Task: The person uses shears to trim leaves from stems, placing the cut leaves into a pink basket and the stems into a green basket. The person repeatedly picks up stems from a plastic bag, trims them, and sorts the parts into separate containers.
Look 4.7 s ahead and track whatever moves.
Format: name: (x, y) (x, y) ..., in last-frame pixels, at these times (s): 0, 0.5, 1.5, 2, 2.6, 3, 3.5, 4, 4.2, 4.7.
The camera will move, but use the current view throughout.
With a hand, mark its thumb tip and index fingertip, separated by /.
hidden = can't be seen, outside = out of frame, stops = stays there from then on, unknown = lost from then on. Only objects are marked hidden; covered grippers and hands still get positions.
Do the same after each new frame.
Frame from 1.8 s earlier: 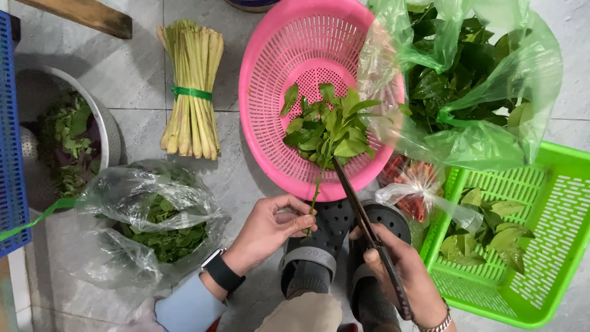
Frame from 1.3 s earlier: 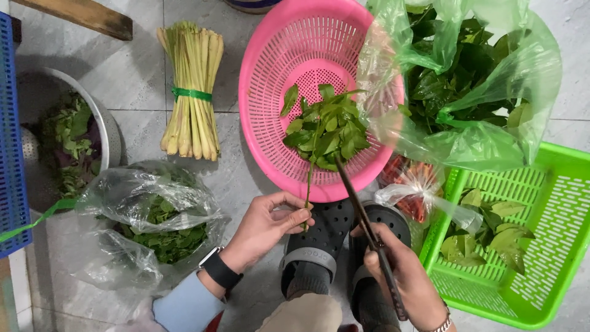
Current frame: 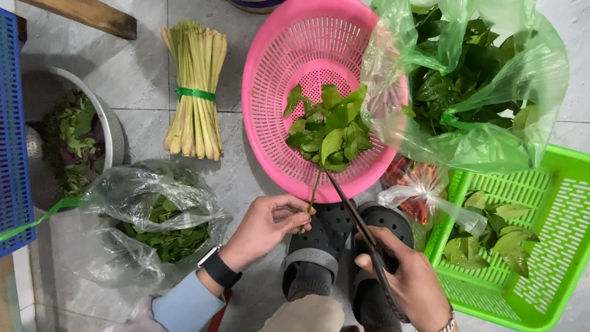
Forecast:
dark metal shears: (370, 243) (377, 243) (375, 239) (378, 235) (381, 233) (386, 233) (381, 238) (379, 243) stops
long green leafy stem: (320, 170) (319, 173) (322, 179) (323, 182) (320, 186) (318, 184) (309, 187) (305, 187) stops
left hand: (310, 217)/(311, 214) (307, 224)/(307, 222) (309, 231)/(312, 230) (309, 233)/(310, 232) (301, 230)/(304, 228) (298, 231)/(302, 231) (288, 223)/(296, 220) (281, 213)/(289, 214) (280, 214)/(289, 214) (272, 208)/(280, 210)
right hand: (357, 259)/(359, 236) (363, 256)/(364, 230) (360, 252)/(372, 229) (360, 249)/(379, 223) (362, 251)/(389, 220) (368, 247)/(384, 223) (366, 251)/(375, 231) (363, 256)/(372, 234) stops

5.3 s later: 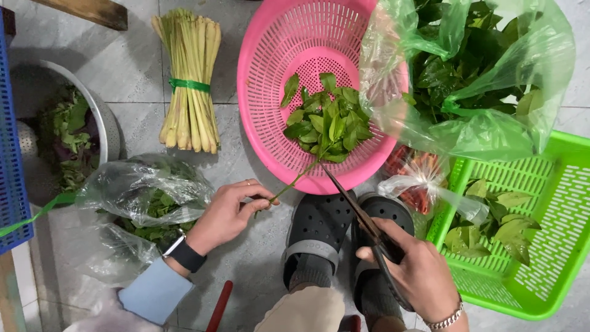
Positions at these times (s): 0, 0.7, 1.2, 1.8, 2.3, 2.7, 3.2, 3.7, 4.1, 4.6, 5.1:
dark metal shears: (374, 234) (376, 233) (379, 230) (380, 231) (381, 229) (380, 230) (381, 229) stops
long green leafy stem: (299, 177) (302, 176) (304, 177) (307, 179) (306, 179) (308, 181) (306, 180) (305, 182) (306, 186) stops
left hand: (267, 200)/(276, 202) (273, 206)/(281, 206) (271, 203)/(279, 203) (273, 203)/(281, 205) (272, 204)/(280, 205) (274, 207)/(281, 205) (272, 208)/(278, 207) (275, 210)/(279, 208) (278, 212)/(282, 211) stops
right hand: (360, 255)/(369, 224) (361, 250)/(372, 222) (364, 246)/(379, 222) (362, 246)/(377, 224) (364, 246)/(380, 222) (362, 245)/(378, 222) (363, 247)/(380, 222) (367, 241)/(385, 218) (367, 240)/(385, 218) (369, 242)/(383, 221) (367, 242)/(382, 222)

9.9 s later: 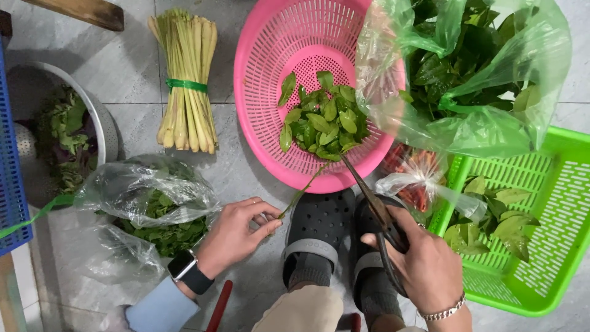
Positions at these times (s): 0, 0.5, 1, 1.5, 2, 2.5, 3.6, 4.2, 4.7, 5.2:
long green leafy stem: (301, 191) (302, 190) (299, 190) (292, 183) outside hidden hidden hidden hidden hidden
green leafy sprig: hidden hidden hidden hidden hidden hidden hidden (489, 44) (379, 84) (380, 74)
left hand: (280, 224)/(280, 218) (280, 221)/(280, 218) (278, 221)/(277, 217) (275, 216)/(276, 213) outside outside (461, 74)/(502, 87) (497, 7)/outside (344, 107)/(341, 107) (357, 117)/(358, 110)

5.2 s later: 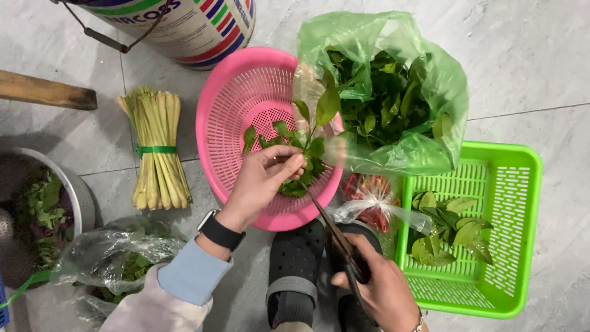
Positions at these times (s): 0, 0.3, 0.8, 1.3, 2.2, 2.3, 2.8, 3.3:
dark metal shears: (346, 253) (357, 257) (346, 263) (336, 265) (339, 254) stops
green leafy sprig: (314, 124) (331, 118) (301, 128) (275, 147) (278, 156) stops
left hand: (301, 162)/(304, 154) (309, 170)/(320, 164) (298, 188)/(296, 190) (280, 202)/(280, 191) (278, 202)/(276, 196) stops
right hand: (328, 275)/(341, 240) (347, 282)/(339, 244) (333, 285)/(335, 250) (322, 284)/(326, 257) (323, 273)/(339, 247) stops

